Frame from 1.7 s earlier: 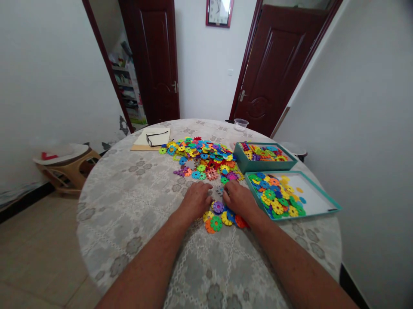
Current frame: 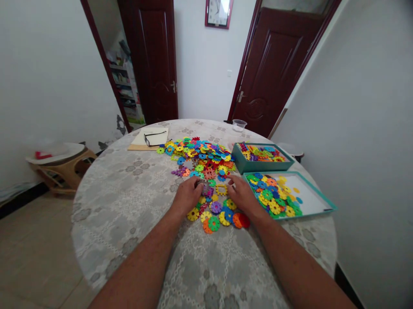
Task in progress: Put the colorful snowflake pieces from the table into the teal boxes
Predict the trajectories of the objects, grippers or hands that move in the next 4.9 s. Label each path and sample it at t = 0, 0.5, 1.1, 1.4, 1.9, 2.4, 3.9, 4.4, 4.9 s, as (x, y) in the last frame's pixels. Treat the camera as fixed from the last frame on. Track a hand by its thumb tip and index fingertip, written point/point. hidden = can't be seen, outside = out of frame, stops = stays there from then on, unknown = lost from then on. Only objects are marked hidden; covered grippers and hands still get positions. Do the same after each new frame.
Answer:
bunch of purple and orange gear pieces: (206, 190) (196, 181) (205, 186) (201, 188) (203, 185) (208, 187) (202, 181) (203, 185) (248, 153)
left hand: (202, 184)/(202, 188) (195, 179)/(196, 182) (207, 180)/(208, 180) (197, 178)/(196, 173) (196, 179)/(196, 174) (212, 189)/(209, 183) (200, 183)/(202, 174) (198, 172)/(203, 172) (195, 169)/(200, 173)
right hand: (230, 186)/(226, 178) (220, 194)/(223, 189) (215, 184)/(215, 194) (209, 195)/(208, 186) (219, 187)/(217, 183) (215, 186)/(212, 181) (208, 179)/(206, 181) (200, 185)/(201, 186) (251, 150)/(252, 154)

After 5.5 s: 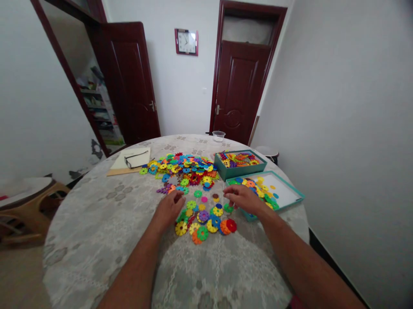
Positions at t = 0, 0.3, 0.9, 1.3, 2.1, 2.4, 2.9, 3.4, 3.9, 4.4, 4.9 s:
small magenta piece: hidden hidden hidden hidden (203, 204) (205, 200) (237, 164) hidden hidden hidden hidden
handful of green and mixed snowflake pieces: (210, 222) (210, 222) (200, 216) (198, 216) (202, 215) (203, 211) (202, 215) (201, 217) (200, 211) (200, 208) (199, 206)
left hand: (185, 198)/(184, 197) (185, 225)/(183, 208) (189, 229)/(190, 212) (187, 223)/(190, 213) (198, 216)/(193, 217) (194, 205)/(189, 213) (185, 209)/(187, 210) (179, 208)/(181, 207) (183, 211)/(187, 210) (187, 210)/(189, 205) (189, 217)/(188, 211)
right hand: (226, 197)/(223, 195) (235, 232)/(227, 216) (210, 214)/(209, 207) (206, 218)/(203, 212) (206, 208)/(204, 208) (213, 201)/(214, 203) (240, 164)/(243, 157) (205, 254)/(204, 226) (209, 221)/(209, 219) (206, 206)/(202, 201) (205, 202)/(202, 197)

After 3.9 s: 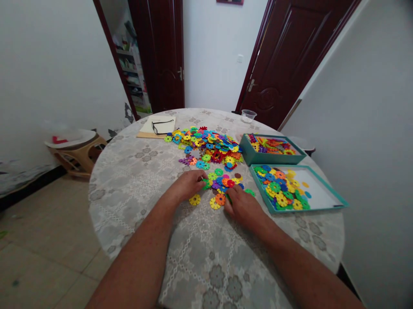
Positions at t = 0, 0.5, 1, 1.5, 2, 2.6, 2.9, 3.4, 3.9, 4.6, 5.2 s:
handful of green and mixed snowflake pieces: (219, 188) (220, 185) (219, 183) (219, 184) (219, 187) (220, 185) (220, 184) (250, 174) (282, 174) (281, 184) (281, 184)
left hand: (203, 184)/(207, 183) (206, 183)/(209, 180) (207, 190)/(207, 185) (208, 188)/(210, 183) (211, 190)/(217, 187) (217, 189)/(218, 186) (217, 187)/(214, 185) (210, 181)/(212, 181) (197, 206)/(199, 193) (198, 201)/(202, 196) (221, 214)/(222, 202)
right hand: (228, 200)/(228, 198) (228, 184)/(224, 179) (227, 181)/(224, 175) (226, 189)/(225, 178) (223, 192)/(220, 177) (221, 191)/(216, 180) (220, 190)/(215, 183) (247, 176)/(244, 169) (280, 173)/(281, 165) (254, 198)/(248, 195) (255, 199)/(250, 194)

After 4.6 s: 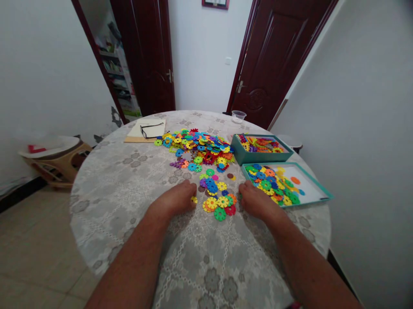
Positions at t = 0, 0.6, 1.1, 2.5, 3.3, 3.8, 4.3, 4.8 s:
handful of yellow, orange and red snowflake pieces: (219, 204) (222, 204) (221, 196) (217, 193) (214, 185) (271, 171) (277, 172) (280, 184)
handful of green and yellow snowflake pieces: hidden hidden hidden hidden (216, 211) (218, 211) (220, 203) (219, 194)
left hand: (191, 205)/(194, 200) (214, 216)/(215, 204) (217, 207)/(215, 195) (213, 196)/(215, 189) (212, 188)/(215, 174) (217, 227)/(224, 208) (218, 210)/(218, 203) (215, 201)/(215, 200)
right hand: (246, 198)/(241, 195) (247, 198)/(243, 193) (230, 200)/(229, 198) (215, 196)/(211, 181) (218, 189)/(215, 189) (271, 170)/(269, 170) (274, 167)/(271, 165) (224, 189)/(221, 181)

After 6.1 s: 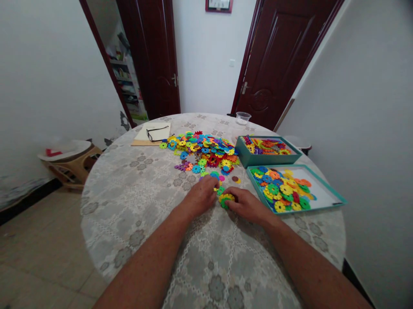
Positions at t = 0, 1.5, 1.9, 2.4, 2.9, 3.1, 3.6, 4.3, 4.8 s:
handful of green and yellow snowflake pieces: (224, 197) (223, 187) (223, 186) (281, 178) (284, 189) (284, 189) (284, 189) hidden hidden
handful of purple, blue and green snowflake pieces: hidden hidden (214, 199) (214, 197) (212, 196) (209, 192) (212, 195) stops
left hand: (214, 193)/(219, 190) (220, 190)/(225, 180) (216, 188)/(219, 180) (213, 204)/(217, 196) (210, 199)/(210, 198) (205, 195)/(203, 195) (204, 199)/(206, 194) stops
right hand: (228, 202)/(222, 199) (223, 195)/(218, 190) (225, 192)/(222, 191) (281, 175)/(280, 169) (225, 196)/(224, 189) (219, 198)/(222, 191) (218, 202)/(221, 196) (222, 207)/(219, 201) (226, 203)/(226, 202)

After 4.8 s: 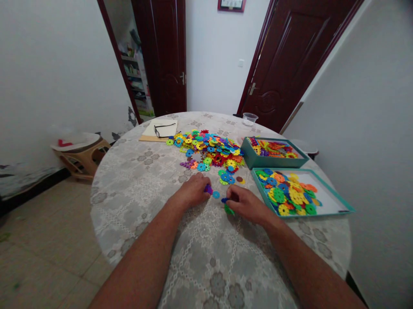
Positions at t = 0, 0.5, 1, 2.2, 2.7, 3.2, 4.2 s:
handful of purple, blue and green snowflake pieces: (216, 196) (218, 198) (222, 199) (233, 200) (286, 179) (297, 178) (295, 193)
left hand: (207, 195)/(209, 189) (207, 195)/(214, 190) (211, 201)/(217, 196) (230, 198)/(239, 200) (200, 173)/(205, 173) (200, 184)/(200, 183) (203, 188)/(202, 187)
right hand: (230, 202)/(230, 201) (237, 210)/(231, 206) (236, 211)/(234, 206) (234, 181)/(227, 189) (284, 167)/(283, 171) (293, 171)/(290, 167) (240, 182)/(238, 181)

